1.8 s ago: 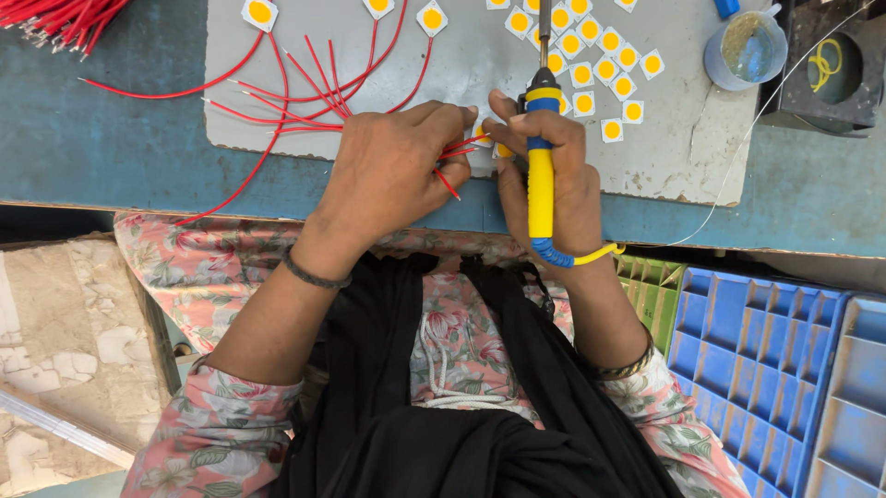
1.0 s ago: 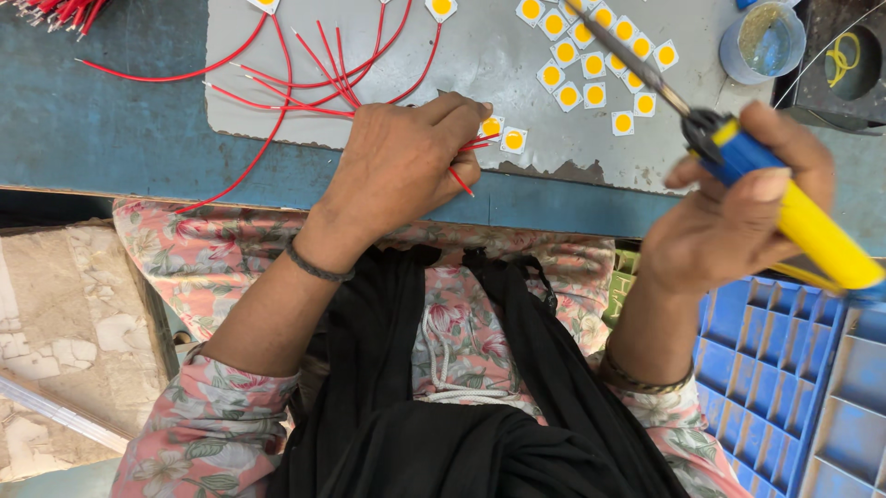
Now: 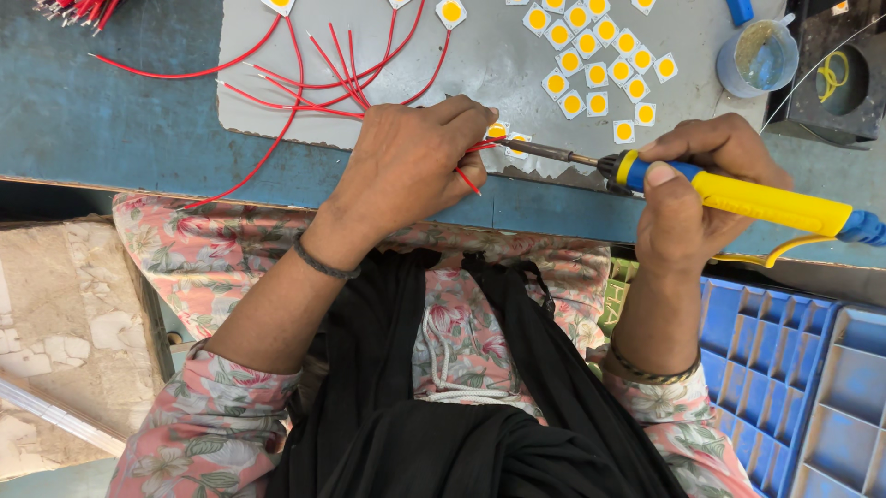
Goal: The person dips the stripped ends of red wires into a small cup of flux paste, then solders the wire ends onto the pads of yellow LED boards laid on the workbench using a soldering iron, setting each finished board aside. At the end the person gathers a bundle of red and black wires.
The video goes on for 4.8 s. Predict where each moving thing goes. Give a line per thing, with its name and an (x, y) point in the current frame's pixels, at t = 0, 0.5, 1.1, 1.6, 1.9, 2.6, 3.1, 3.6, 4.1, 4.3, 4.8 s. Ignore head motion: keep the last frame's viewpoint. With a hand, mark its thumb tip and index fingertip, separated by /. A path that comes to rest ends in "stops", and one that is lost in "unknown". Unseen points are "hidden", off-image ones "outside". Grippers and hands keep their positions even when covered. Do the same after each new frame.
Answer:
yellow and blue soldering iron: (689, 184) (701, 183) (690, 185) (713, 182) (714, 179) (595, 113) (607, 104) (622, 118) (614, 127) (610, 130) (723, 157)
small bunch of red wires: (415, 131) (417, 133) (416, 132) (418, 129) (417, 130) (393, 98) (409, 112) (410, 115) (422, 135) stops
yellow LED board: (497, 133) (498, 133) (499, 133) (501, 132) (501, 132) (485, 34) (483, 27) (480, 19) (477, 12) stops
left hand: (468, 153)/(483, 122) (468, 155)/(486, 123) (467, 154)/(483, 127) (473, 155)/(477, 130) (470, 156)/(475, 132) (465, 84)/(460, 70) (476, 114)/(478, 91) (477, 133)/(472, 121) (483, 155)/(489, 139) (486, 163)/(503, 136) (485, 159)/(498, 140)
right hand: (664, 169)/(660, 156) (667, 169)/(667, 154) (655, 172)/(658, 154) (678, 168)/(682, 147) (689, 167)/(691, 148) (568, 130)/(574, 102) (575, 113)/(584, 80) (594, 125)/(618, 77) (587, 135)/(605, 91) (583, 137)/(602, 91) (743, 163)/(729, 116)

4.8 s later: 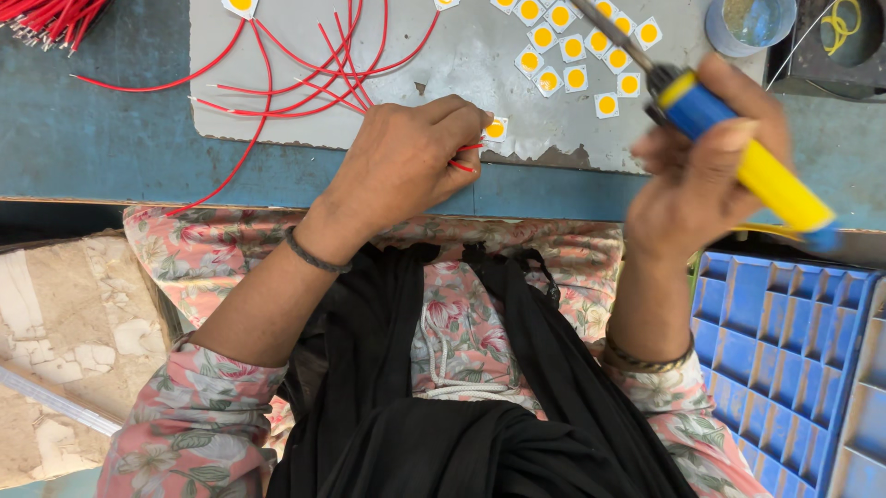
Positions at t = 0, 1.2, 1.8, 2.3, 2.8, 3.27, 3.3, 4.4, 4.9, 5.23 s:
yellow and blue soldering iron: (713, 127) (689, 172) (691, 171) (715, 171) (731, 82) outside outside (548, 101) stops
small bunch of red wires: (407, 131) (410, 133) (411, 130) (413, 130) (412, 133) (326, 105) (327, 102) (384, 129) (389, 133) (391, 135)
yellow LED board: (494, 129) (496, 130) (497, 129) (499, 129) (496, 128) outside outside outside stops
left hand: (468, 147)/(479, 127) (475, 162)/(476, 132) (468, 154)/(471, 135) (470, 154)/(471, 135) (469, 152)/(467, 131) (391, 59)/(383, 41) (391, 56)/(384, 39) (448, 119)/(439, 105) (453, 140)/(444, 130) (456, 145)/(448, 135)
right hand: (731, 132)/(719, 83) (661, 150)/(667, 146) (661, 147)/(667, 145) (684, 141)/(687, 146) (720, 88)/(720, 41) outside outside (517, 131)/(520, 94) (500, 135)/(522, 95) (498, 136)/(522, 99)

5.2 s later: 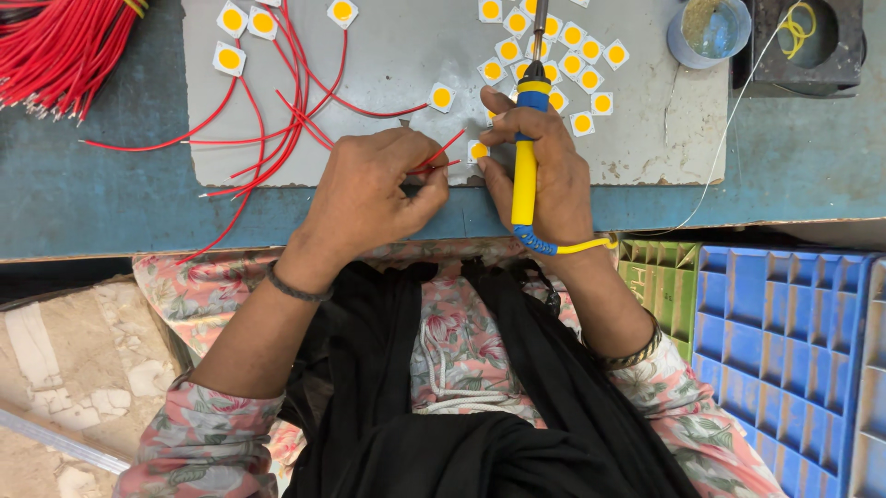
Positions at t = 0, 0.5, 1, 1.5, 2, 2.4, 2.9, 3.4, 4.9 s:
yellow and blue soldering iron: (530, 125) (542, 127) outside outside outside outside hidden hidden (680, 189)
small bunch of red wires: (381, 166) (396, 164) (391, 160) (392, 161) (393, 162) (393, 162) (425, 141) (425, 136) (405, 163)
left hand: (442, 170)/(434, 162) (452, 172)/(451, 157) (455, 174)/(460, 148) (456, 175)/(458, 151) (456, 176)/(460, 151) (454, 180)/(461, 154) (467, 165)/(467, 151) (473, 157)/(474, 138) (459, 175)/(458, 162)
right hand: (482, 157)/(501, 124) (502, 152)/(520, 117) outside outside outside outside/(885, 191) unknown

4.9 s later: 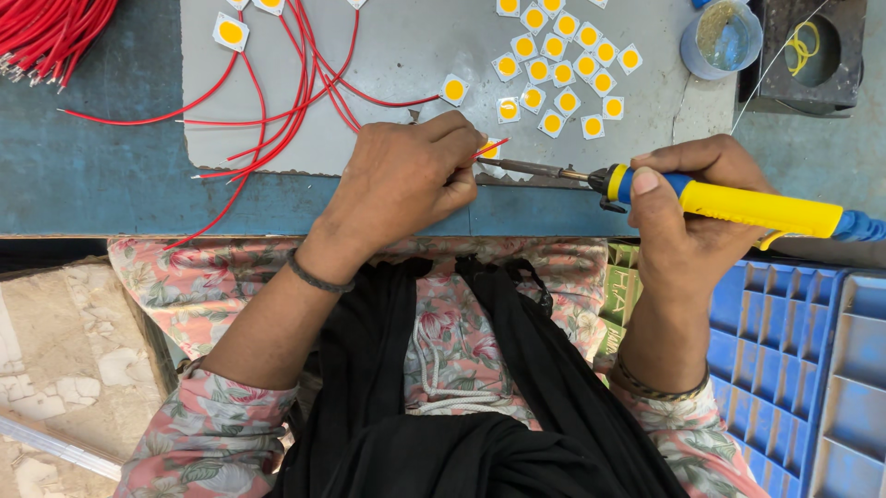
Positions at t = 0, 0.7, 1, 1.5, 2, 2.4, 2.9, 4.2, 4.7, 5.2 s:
small bunch of red wires: (408, 155) (411, 156) (410, 157) (410, 157) (413, 159) (413, 157) (413, 156) (410, 59) (429, 75) (434, 105)
yellow LED board: (489, 149) (489, 149) (489, 148) (488, 148) (489, 149) (488, 148) (488, 148) outside (397, 9) (397, 9)
left hand: (463, 171)/(463, 157) (463, 169)/(464, 157) (463, 170)/(460, 159) (464, 170)/(458, 161) (465, 170)/(459, 162) (463, 170)/(458, 163) (467, 170)/(461, 159) (453, 42)/(448, 41) (459, 69)/(464, 29) (478, 101)/(480, 91)
right hand: (646, 167)/(656, 174) (646, 164)/(655, 167) (640, 164)/(646, 166) (654, 159)/(658, 162) (645, 162)/(653, 158) (659, 156)/(669, 153) (641, 161)/(645, 166) unknown

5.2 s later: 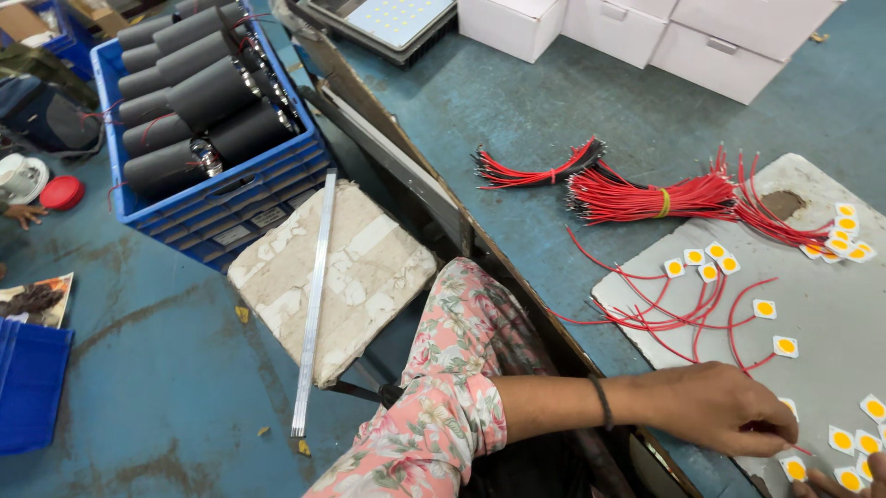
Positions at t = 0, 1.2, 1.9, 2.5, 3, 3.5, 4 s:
small bunch of red wires: (727, 412) (698, 421) (693, 423) stops
yellow LED board: (795, 469) (780, 487) (768, 484) stops
left hand: (775, 451)/(778, 445) (744, 478)/(748, 466) (734, 468)/(755, 465) (735, 469)/(760, 467) (735, 470)/(766, 468) (734, 469)/(752, 466) (733, 471)/(760, 469)
right hand: (801, 450)/(862, 447) outside outside outside outside outside outside

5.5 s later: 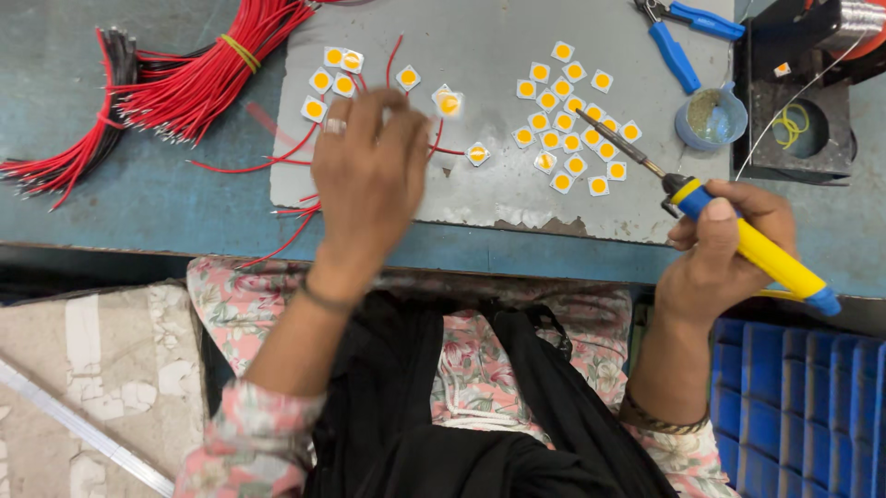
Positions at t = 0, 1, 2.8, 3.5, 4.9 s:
yellow and blue soldering iron: (713, 214) (690, 204) (698, 184) (687, 183) (584, 155)
yellow LED board: (476, 154) (511, 203) hidden hidden hidden
yellow LED board: (407, 77) (453, 110) hidden hidden hidden
yellow LED board: (443, 95) (445, 122) hidden hidden hidden
yellow LED board: (448, 104) (445, 140) hidden hidden hidden
bunch of LED boards with red wires: (332, 80) (328, 93) (366, 90) (357, 85) (398, 152)
left hand: (427, 134)/(418, 131) (444, 186)/(432, 140) unknown
right hand: (723, 206)/(720, 200) (691, 191)/(691, 180) (691, 181)/(704, 158) (681, 178)/(692, 157) (553, 171)/(573, 129)

